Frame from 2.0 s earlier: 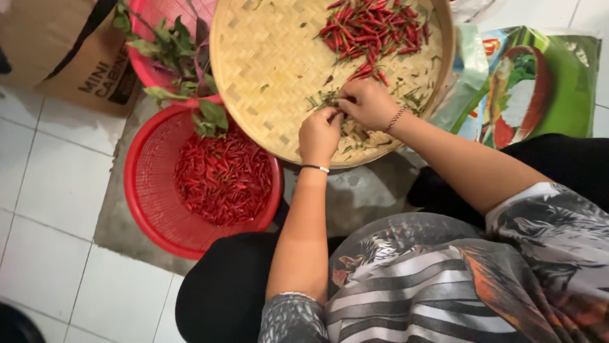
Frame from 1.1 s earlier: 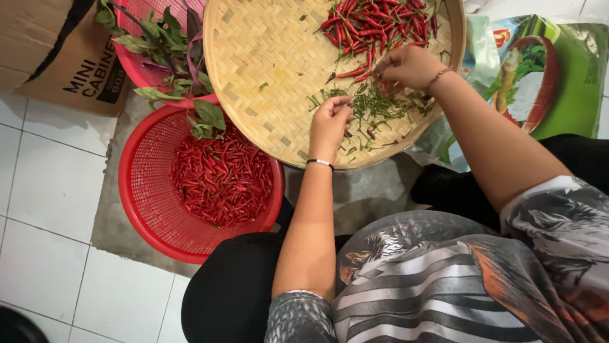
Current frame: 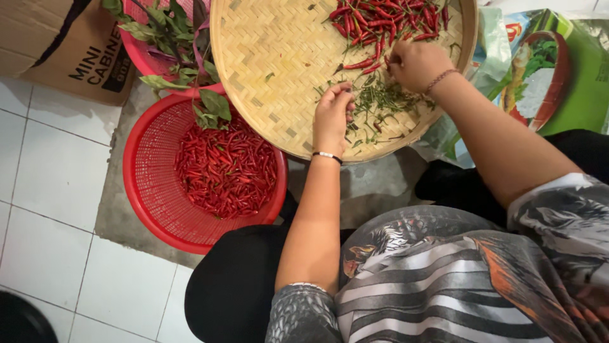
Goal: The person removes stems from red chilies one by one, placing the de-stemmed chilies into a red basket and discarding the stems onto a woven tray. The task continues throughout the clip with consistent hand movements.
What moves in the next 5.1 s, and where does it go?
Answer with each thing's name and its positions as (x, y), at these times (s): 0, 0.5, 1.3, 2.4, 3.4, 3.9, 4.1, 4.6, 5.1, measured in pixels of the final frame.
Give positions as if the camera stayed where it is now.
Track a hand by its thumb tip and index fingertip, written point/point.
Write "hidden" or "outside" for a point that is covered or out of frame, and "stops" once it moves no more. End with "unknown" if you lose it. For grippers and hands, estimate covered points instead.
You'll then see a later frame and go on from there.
long red chili: (358, 65) (358, 65) (358, 65) (358, 65) (357, 60) (360, 80) (362, 71) (352, 83) (351, 86)
small red chili: (371, 68) (371, 68) (353, 90) (340, 96) (339, 118) hidden hidden hidden hidden
plump orange-red chili: hidden hidden hidden hidden hidden (343, 96) (350, 91) (343, 82) (329, 83)
left hand: (349, 92)/(351, 86) (346, 92)/(349, 95) (349, 89)/(350, 85) (353, 95)/(351, 83) (338, 98)/(343, 92) (362, 91)/(356, 76) (361, 89)/(361, 86) (350, 85)/(355, 84) (338, 83)/(340, 85)
right hand: (392, 65)/(396, 61) (370, 98)/(362, 97) (360, 91)/(363, 85) (364, 75)/(362, 70) (377, 57)/(377, 52) (369, 65)/(365, 62) (366, 57)/(365, 59) (359, 81)/(364, 73) (371, 85)/(368, 81)

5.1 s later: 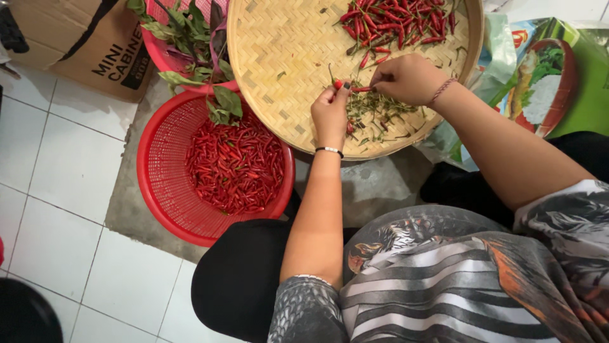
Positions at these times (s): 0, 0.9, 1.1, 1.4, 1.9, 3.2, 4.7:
plump orange-red chili: (338, 85) (369, 99) (365, 106) (238, 109) hidden hidden hidden
small red chili: (382, 59) (382, 59) (382, 59) (382, 59) (379, 65) (359, 90) hidden
pile of red chilies with stems: (395, 21) (395, 21) (395, 21) (395, 21) (395, 21) (395, 21) (371, 50)
left hand: (347, 86)/(348, 87) (370, 110)/(370, 113) (365, 116)/(366, 117) (245, 107)/(250, 105) (319, 96)/(296, 76) (355, 99)/(355, 94) (282, 87)/(252, 74)
right hand: (380, 88)/(377, 84) (374, 89)/(373, 93) (371, 92)/(372, 98) (407, 55)/(405, 49) (380, 72)/(380, 67) (361, 78)/(366, 85) (379, 107)/(362, 89)

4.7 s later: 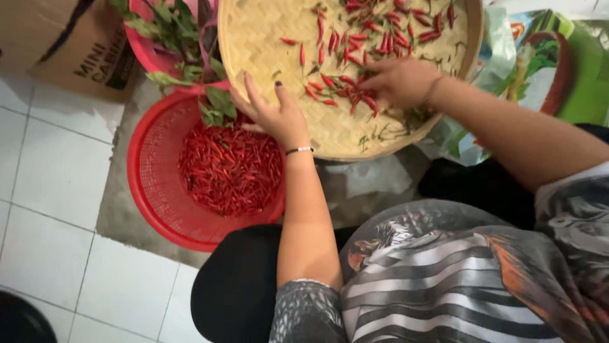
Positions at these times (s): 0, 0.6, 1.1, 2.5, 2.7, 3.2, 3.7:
bright red chili: hidden (339, 83) (352, 82) (351, 79) (344, 84) (340, 94) (337, 105)
small red chili: hidden hidden hidden (391, 78) (390, 76) (367, 86) (344, 111)
left hand: (279, 86)/(247, 73) (329, 88)/(324, 74) (349, 89)/(353, 81) (358, 85)/(357, 72) (353, 86)/(353, 79) (358, 83)/(360, 83) (332, 86)/(338, 83)
right hand: (377, 104)/(359, 86) (353, 94)/(353, 86) (368, 79)/(372, 83) (405, 65)/(395, 62) (399, 72)/(390, 67) (381, 88)/(375, 80) (399, 64)/(386, 62)

